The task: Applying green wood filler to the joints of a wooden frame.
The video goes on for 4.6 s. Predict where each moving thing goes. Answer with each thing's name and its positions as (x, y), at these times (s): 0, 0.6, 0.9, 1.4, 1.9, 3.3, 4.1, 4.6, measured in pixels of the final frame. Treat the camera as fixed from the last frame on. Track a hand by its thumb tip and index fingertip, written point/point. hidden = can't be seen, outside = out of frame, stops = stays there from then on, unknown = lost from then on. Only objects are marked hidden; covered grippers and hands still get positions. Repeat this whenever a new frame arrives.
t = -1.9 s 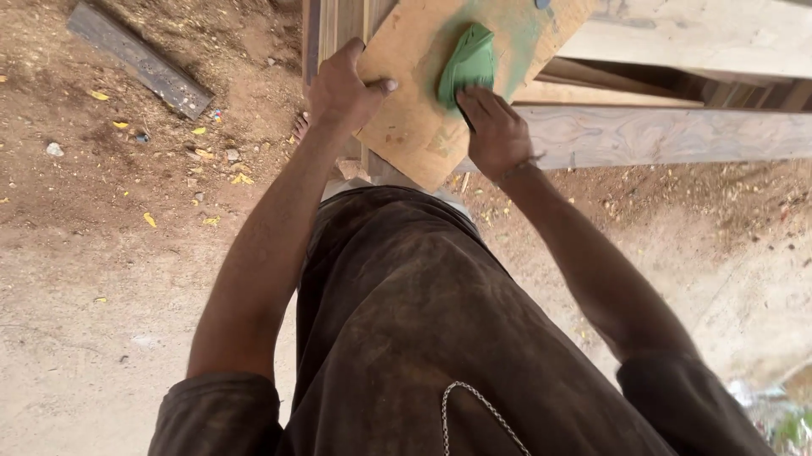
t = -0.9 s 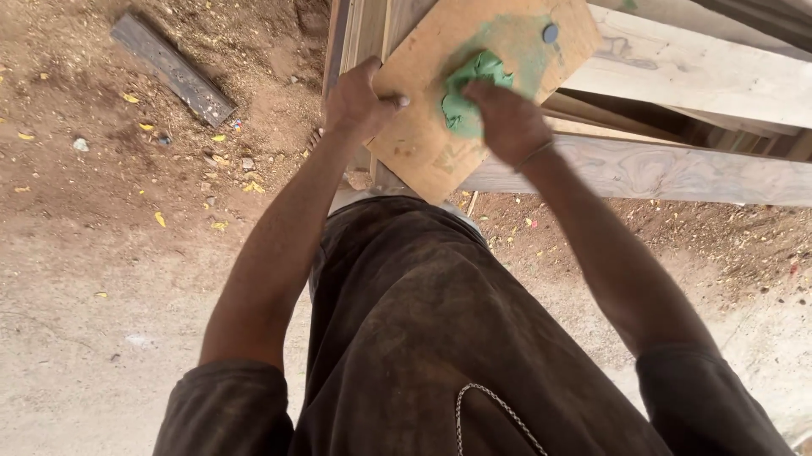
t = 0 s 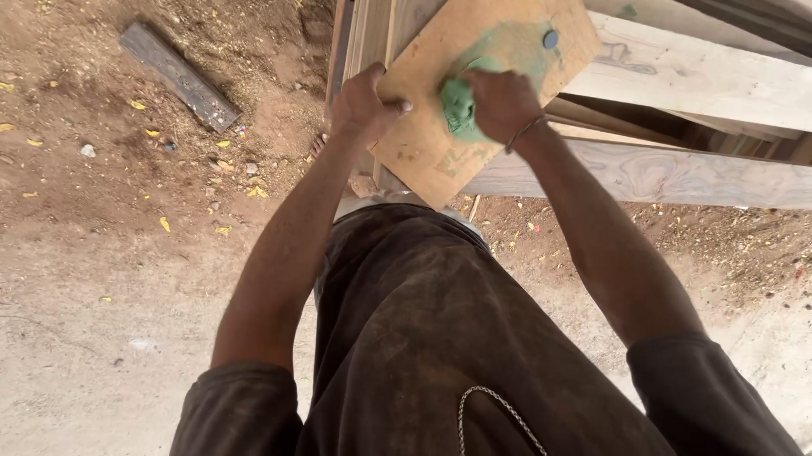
flat metal scraper blade: (464, 79) (488, 135) (490, 54) (492, 98) (524, 70) (478, 132) (486, 132) (515, 95)
lump of green wood filler: (458, 104) (478, 104) (468, 102) (478, 112) (482, 109) (469, 95) (466, 101) (486, 74)
left hand: (410, 105)/(381, 70) (410, 110)/(388, 82) stops
right hand: (486, 96)/(462, 80) (507, 145)/(487, 128) (502, 65)/(488, 53) (514, 104)/(493, 96) (532, 77)/(514, 66) (487, 136)/(477, 119) (482, 133)/(477, 125) (508, 99)/(523, 87)

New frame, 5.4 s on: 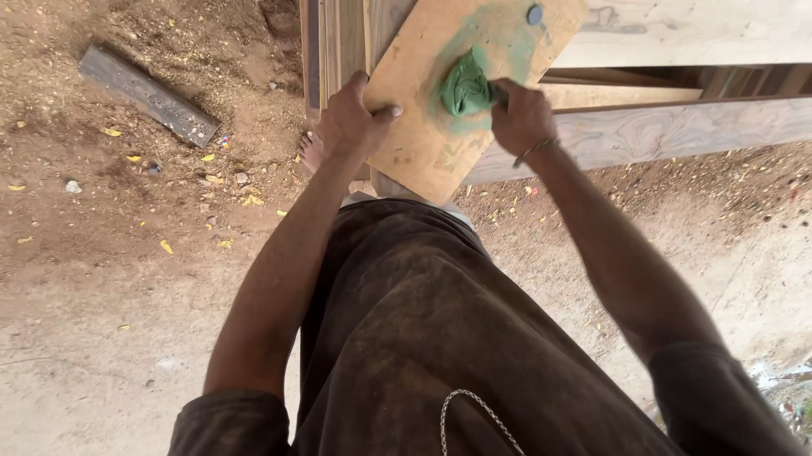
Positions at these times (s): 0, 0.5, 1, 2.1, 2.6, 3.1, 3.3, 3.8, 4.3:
flat metal scraper blade: (494, 94) (529, 57) (464, 70) (487, 60) (461, 41) (491, 64) (463, 137) (443, 58) (481, 89)
lump of green wood filler: (464, 86) (482, 62) (458, 77) (462, 81) (453, 77) (474, 91) (477, 87) (449, 94) (469, 93)
left hand: (400, 108)/(375, 97) (400, 110)/(376, 97) (400, 113)/(375, 89) (403, 115)/(369, 80) (403, 114)/(373, 82) (403, 117)/(373, 88) (398, 111)/(362, 75) (397, 109)/(372, 88) (401, 115)/(374, 91)
right hand: (497, 98)/(487, 91) (520, 74)/(529, 47) (484, 90)/(465, 78) (493, 94)/(474, 74) (480, 50)/(462, 34) (513, 72)/(493, 55) (477, 139)/(462, 121) (463, 68)/(441, 56) (499, 90)/(478, 86)

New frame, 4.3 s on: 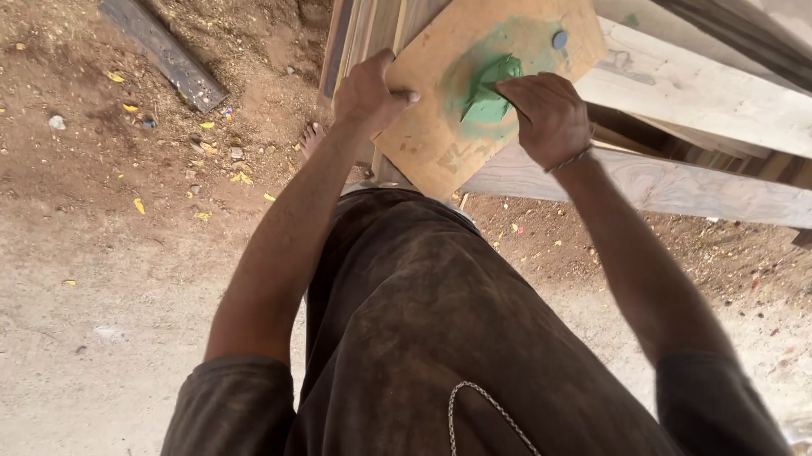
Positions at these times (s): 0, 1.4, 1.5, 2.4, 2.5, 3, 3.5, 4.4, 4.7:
flat metal scraper blade: (500, 90) (499, 112) (528, 100) (512, 83) (513, 97) (514, 99) (528, 104) (520, 76) (504, 135)
lump of green wood filler: (488, 91) (488, 83) (498, 77) (486, 97) (485, 95) (494, 72) (485, 86) (489, 96) (484, 103)
right hand: (517, 94)/(498, 87) (517, 102)/(511, 94) (534, 93)/(533, 79) (521, 98)/(516, 82) (520, 109)/(513, 94) (524, 86)/(529, 81) (533, 111)/(518, 98) (534, 80)/(521, 67) (523, 135)/(504, 123)

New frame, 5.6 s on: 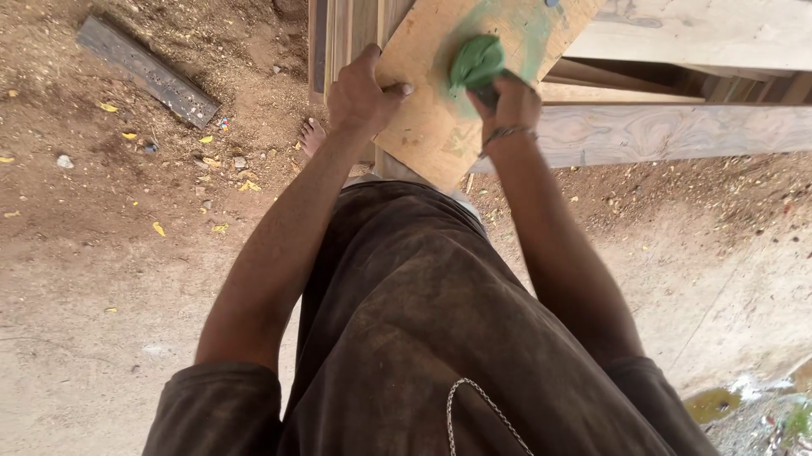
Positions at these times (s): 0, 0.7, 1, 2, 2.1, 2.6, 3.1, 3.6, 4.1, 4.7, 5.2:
plywood mixing board: (480, 60) (482, 56) (480, 59) (477, 56) (479, 57) (476, 57) (476, 55) (478, 61) (479, 59) (527, 55) (600, 106)
flat metal scraper blade: (486, 89) (470, 69) (509, 48) (493, 58) (499, 46) (505, 36) (504, 101) (503, 44) (490, 86) (594, 144) (707, 272)
lump of green wood filler: (476, 61) (471, 52) (473, 63) (472, 72) (476, 71) (487, 72) (476, 79) (472, 61) (477, 70) (519, 83) (592, 124)
left hand: (412, 87)/(383, 62) (415, 82)/(387, 64) (413, 85)/(386, 67) (413, 86)/(387, 66) (412, 85)/(385, 56) (412, 85)/(386, 65) (411, 84)/(385, 67) (412, 85)/(386, 61) (413, 87)/(389, 68) (442, 108)/(394, 76) (636, 183)/(630, 152)
right hand: (499, 73)/(502, 66) (490, 75)/(469, 62) (514, 73)/(485, 62) (531, 80)/(486, 61) (522, 53)/(496, 45) (526, 49)/(506, 34) (505, 105)/(500, 98) (515, 65)/(510, 38) (515, 101)/(491, 82) (609, 149)/(591, 126) (730, 277)/(715, 265)

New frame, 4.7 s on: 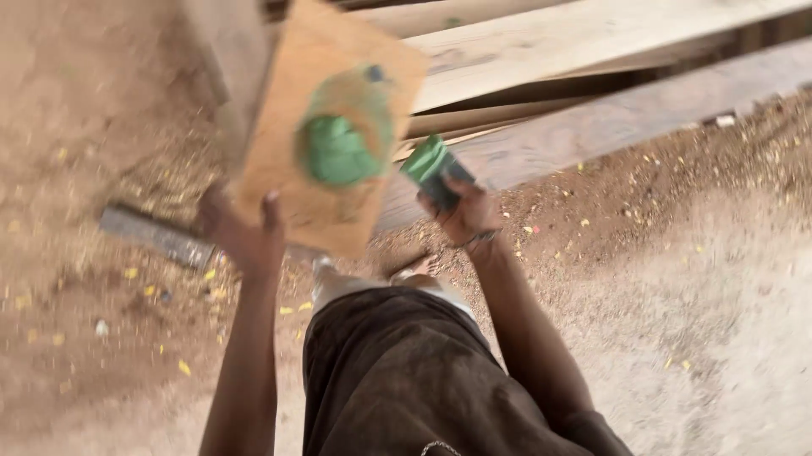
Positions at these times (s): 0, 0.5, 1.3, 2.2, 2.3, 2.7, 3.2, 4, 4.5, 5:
plywood mixing board: (330, 127) (405, 143) hidden hidden hidden hidden hidden hidden hidden hidden
flat metal scraper blade: (438, 174) (666, 257) outside outside outside outside outside outside outside outside
lump of green wood filler: (337, 149) (412, 159) hidden hidden hidden hidden hidden hidden hidden hidden
left hand: (276, 190)/(223, 180) (531, 193)/(508, 167) unknown
right hand: (446, 174)/(434, 160) (698, 255)/(672, 247) outside outside outside outside outside outside outside outside

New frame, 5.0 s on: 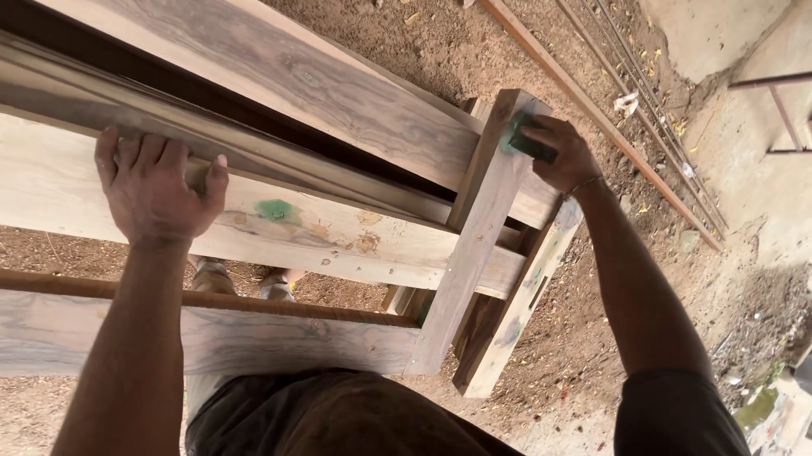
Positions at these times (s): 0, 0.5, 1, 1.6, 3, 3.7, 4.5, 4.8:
flat metal scraper blade: (532, 139) (548, 123) (529, 172) (536, 132) (537, 112) (527, 138) (525, 177) (529, 131)
right hand: (540, 167)/(526, 138) (546, 152)/(542, 123) (531, 187)/(519, 171) (538, 160)/(521, 144) (543, 118)/(539, 115) (534, 163)/(522, 137) (527, 184)/(521, 163) (534, 157)/(522, 139)

